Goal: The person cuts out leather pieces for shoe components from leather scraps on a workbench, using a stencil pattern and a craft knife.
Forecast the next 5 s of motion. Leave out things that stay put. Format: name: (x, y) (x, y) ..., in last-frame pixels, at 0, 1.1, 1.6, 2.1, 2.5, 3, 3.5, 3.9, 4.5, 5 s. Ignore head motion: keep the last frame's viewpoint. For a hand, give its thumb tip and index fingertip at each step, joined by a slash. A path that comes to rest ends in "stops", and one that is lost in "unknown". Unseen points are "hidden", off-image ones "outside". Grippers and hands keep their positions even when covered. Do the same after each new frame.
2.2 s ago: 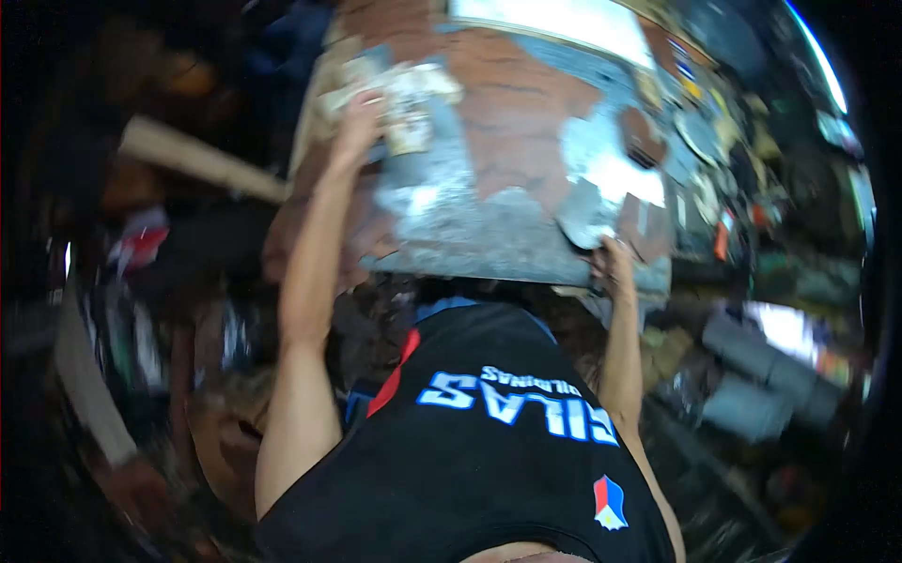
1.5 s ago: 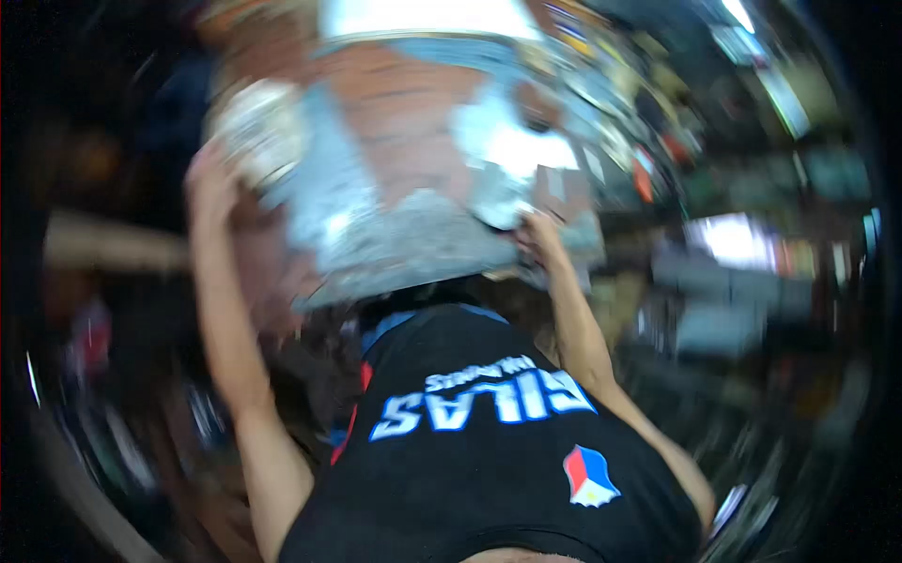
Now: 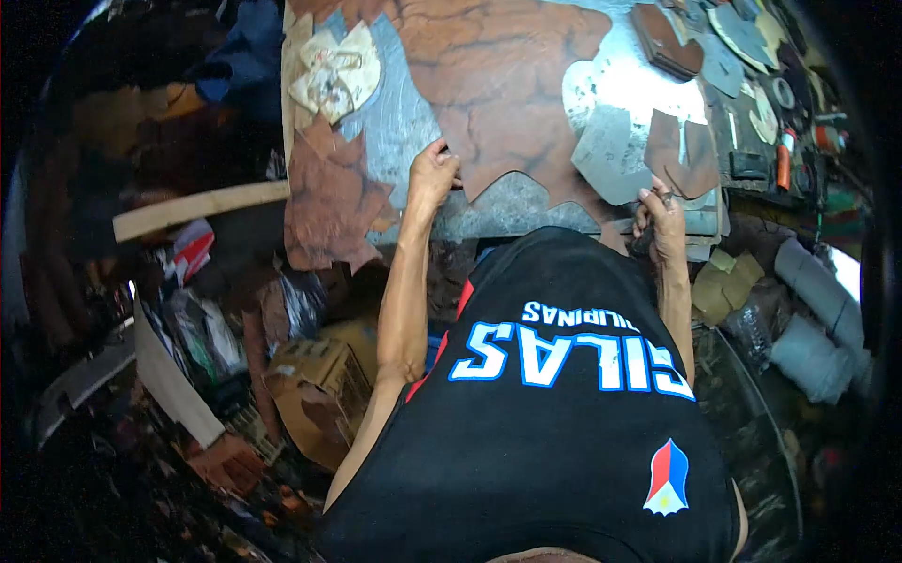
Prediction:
large brown leather sheet: (500, 91) (498, 98) (496, 106) (496, 103) (495, 85) (481, 105) (443, 144) (442, 119) (436, 126) (450, 125)
gray metal stencil: (609, 162) (613, 167) (645, 155) (615, 195) (621, 192) (614, 174) (553, 170) (532, 134) (541, 135) (544, 134)
craft knife: (648, 225) (646, 237) (670, 228) (628, 269) (637, 264) (649, 247) (624, 198) (610, 171) (593, 140) (599, 137)
left hand: (460, 154)/(452, 137) (474, 141)/(452, 112) (594, 247)/(605, 208) (500, 186)/(480, 145) (495, 184)/(486, 150) (437, 203)/(452, 190) (411, 254)/(407, 235) (501, 162)/(485, 124) (522, 155)/(508, 112) (506, 136)/(495, 100)
right hand: (642, 189)/(640, 175) (642, 193)/(644, 173) (676, 182)/(684, 160) (635, 225)/(642, 208) (646, 220)/(652, 203) (653, 203)/(654, 183) (603, 175)/(594, 155) (595, 147)/(592, 119) (585, 147)/(588, 123) (595, 148)/(598, 123)

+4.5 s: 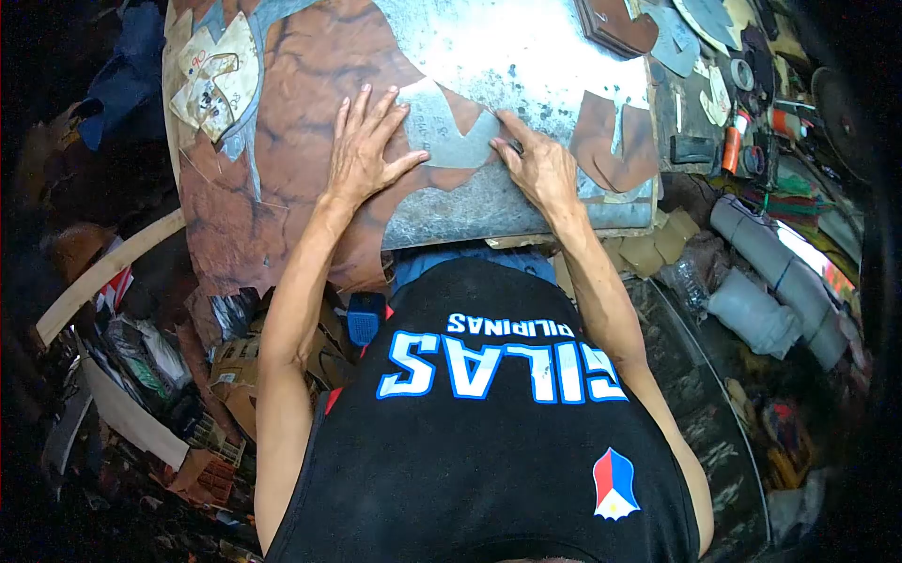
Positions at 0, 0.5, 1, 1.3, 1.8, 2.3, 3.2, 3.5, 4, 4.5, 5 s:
large brown leather sheet: (321, 134) (336, 128) (336, 145) (348, 143) (358, 138) (374, 182) stops
gray metal stencil: (443, 135) (446, 135) (438, 140) (438, 140) (479, 141) (485, 135) (484, 134) (486, 135) (493, 145) (463, 154) (463, 154)
craft knife: (507, 134) (516, 130) (526, 134) (546, 135) (540, 143) (537, 135) (539, 144) (538, 140) (541, 271) (453, 116) (447, 113)
left hand: (423, 156)/(405, 106) (402, 137)/(387, 96) (319, 182)/(287, 156) (331, 182)/(292, 157) (437, 153)/(426, 102) (456, 155)/(447, 109) (456, 157)/(448, 111) (454, 157)/(447, 111) (460, 157)/(468, 140) unknown
right hand: (497, 143)/(503, 113) (510, 143)/(515, 113) (505, 135)/(520, 129) (517, 131)/(529, 132) (532, 162)/(538, 138) (530, 161)/(539, 132) (529, 162)/(538, 132) (530, 159)/(539, 130) (536, 274)/(533, 255) (455, 134)/(456, 116) (446, 123)/(446, 100)

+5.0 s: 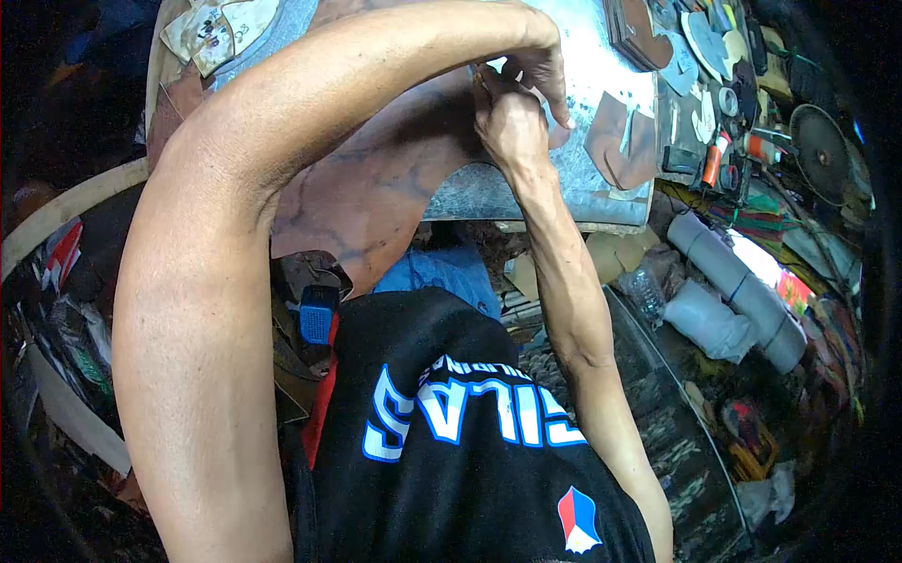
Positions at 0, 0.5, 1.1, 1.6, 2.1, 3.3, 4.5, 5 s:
craft knife: (481, 84) (478, 92) (478, 140) (490, 208) (499, 147) (523, 159) (553, 153) (557, 145)
left hand: (570, 124)/(532, 90) (571, 130)/(533, 92) (559, 144)/(526, 104) (540, 141)/(515, 109) (477, 114)/(483, 94) (468, 123)/(486, 85) (469, 109)/(485, 89) (520, 135)/(490, 86)
right hand: (480, 93)/(480, 72) (476, 95)/(478, 81) (485, 154)/(487, 137) (488, 213)/(494, 190) (518, 156)/(502, 137) (533, 162)/(519, 150) (571, 153)/(554, 145) (577, 145)/(556, 141)

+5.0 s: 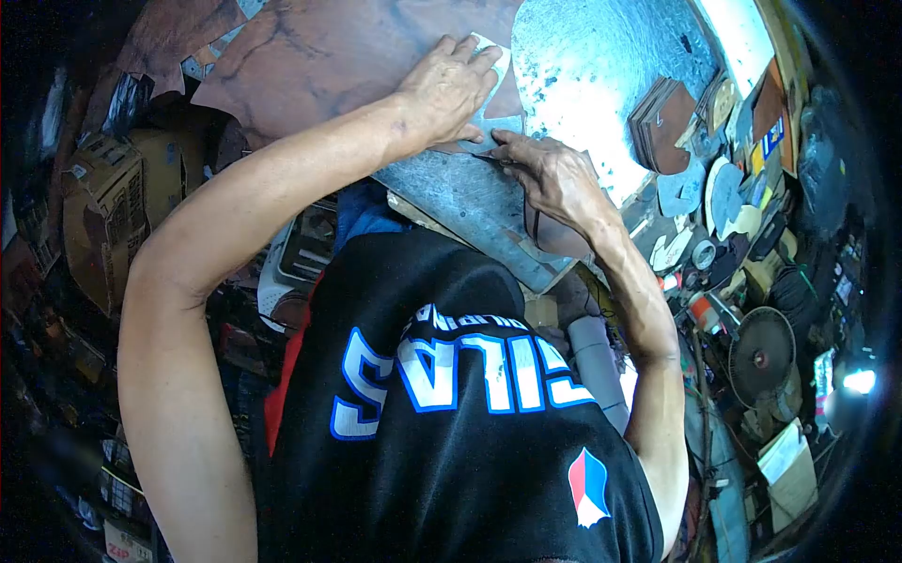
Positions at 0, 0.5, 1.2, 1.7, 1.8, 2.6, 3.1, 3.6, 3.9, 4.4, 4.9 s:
craft knife: (499, 160) (515, 155) (514, 48) (501, 45) (500, 44) (538, 60) (570, 68) (515, 85) (512, 90) (494, 112) (482, 138)
right hand: (519, 173)/(501, 156) (528, 161)/(516, 147) (521, 55)/(515, 41) (510, 52)/(502, 36) (512, 51)/(504, 36) (545, 65)/(535, 50) (566, 75)/(566, 55) (514, 88)/(524, 72) (512, 95)/(522, 78) (495, 118)/(508, 104) (481, 142)/(495, 132)

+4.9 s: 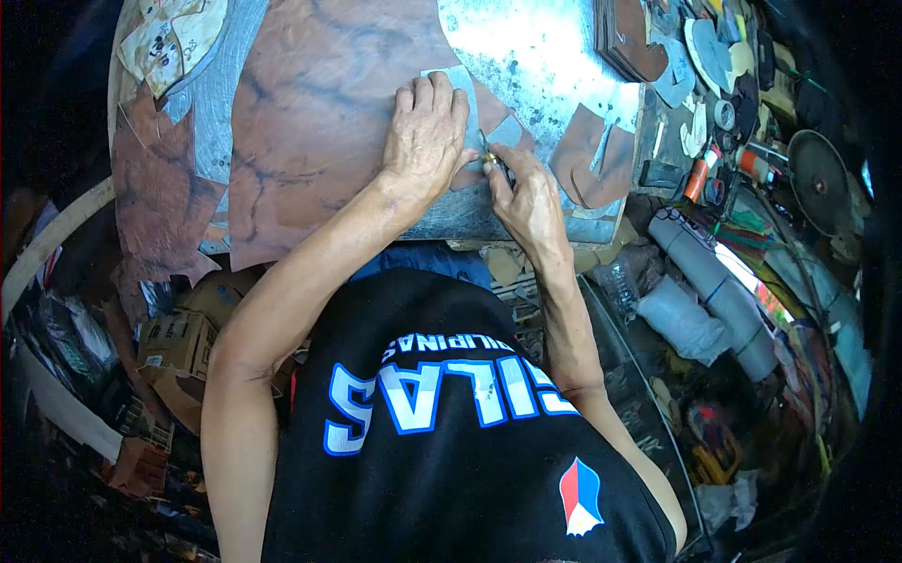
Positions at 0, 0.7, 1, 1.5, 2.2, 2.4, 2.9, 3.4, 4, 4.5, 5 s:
craft knife: (492, 160) (510, 136) (520, 113) (546, 96) (532, 140) (531, 141) (540, 151) (532, 165) (510, 177) (491, 194) (525, 176)
left hand: (466, 152)/(453, 91) (462, 148)/(470, 94) (463, 147)/(474, 92) (470, 153)/(479, 98) (476, 145)/(506, 127) (476, 153)/(506, 128) (477, 155)/(503, 131) (479, 151)/(506, 131) (475, 151)/(501, 130) stops
right hand: (494, 166)/(498, 147) (528, 142)/(507, 127) (546, 111)/(518, 105) (555, 90)/(538, 83) (537, 150)/(535, 130) (539, 148)/(533, 129) (546, 160)/(541, 140) (536, 169)/(537, 150) (512, 180)/(522, 167) (493, 197)/(502, 188) (525, 178)/(533, 170)

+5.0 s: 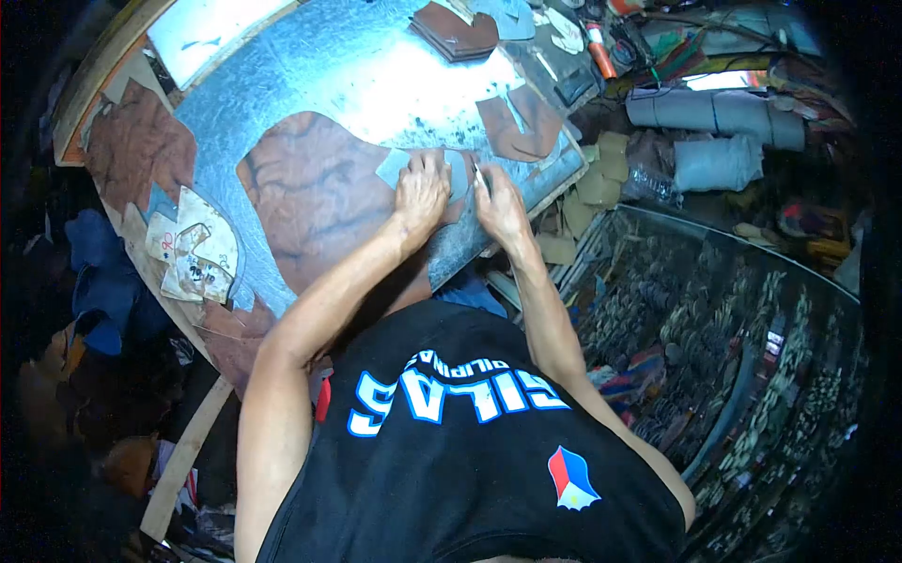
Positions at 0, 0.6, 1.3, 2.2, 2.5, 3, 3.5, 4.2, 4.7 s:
large brown leather sheet: (327, 208) (327, 208) (327, 208) (334, 223) (341, 241) (341, 241) (343, 238) (332, 226) (337, 223)
gray metal stencil: (451, 176) (451, 176) (421, 182) (499, 136) (505, 141) (467, 157) (457, 164) (444, 162) (446, 159)
craft knife: (479, 177) (487, 173) (473, 189) (560, 145) (566, 145) (532, 166) (514, 168) (503, 164) (508, 163)
left hand: (443, 189)/(444, 166) (442, 183)/(448, 169) (420, 217)/(394, 173) (426, 204)/(386, 160) (459, 166)/(418, 139) (537, 256)/(516, 237) (443, 288)/(446, 267) (359, 270)/(310, 250) (308, 266)/(261, 264)
right hand: (479, 179)/(481, 170) (478, 182)/(483, 173) (458, 193)/(466, 176) (544, 144)/(543, 143) (548, 145)/(549, 149) (513, 158)/(513, 154) (493, 166)/(498, 169) (488, 171)/(491, 178) (490, 165)/(494, 171)

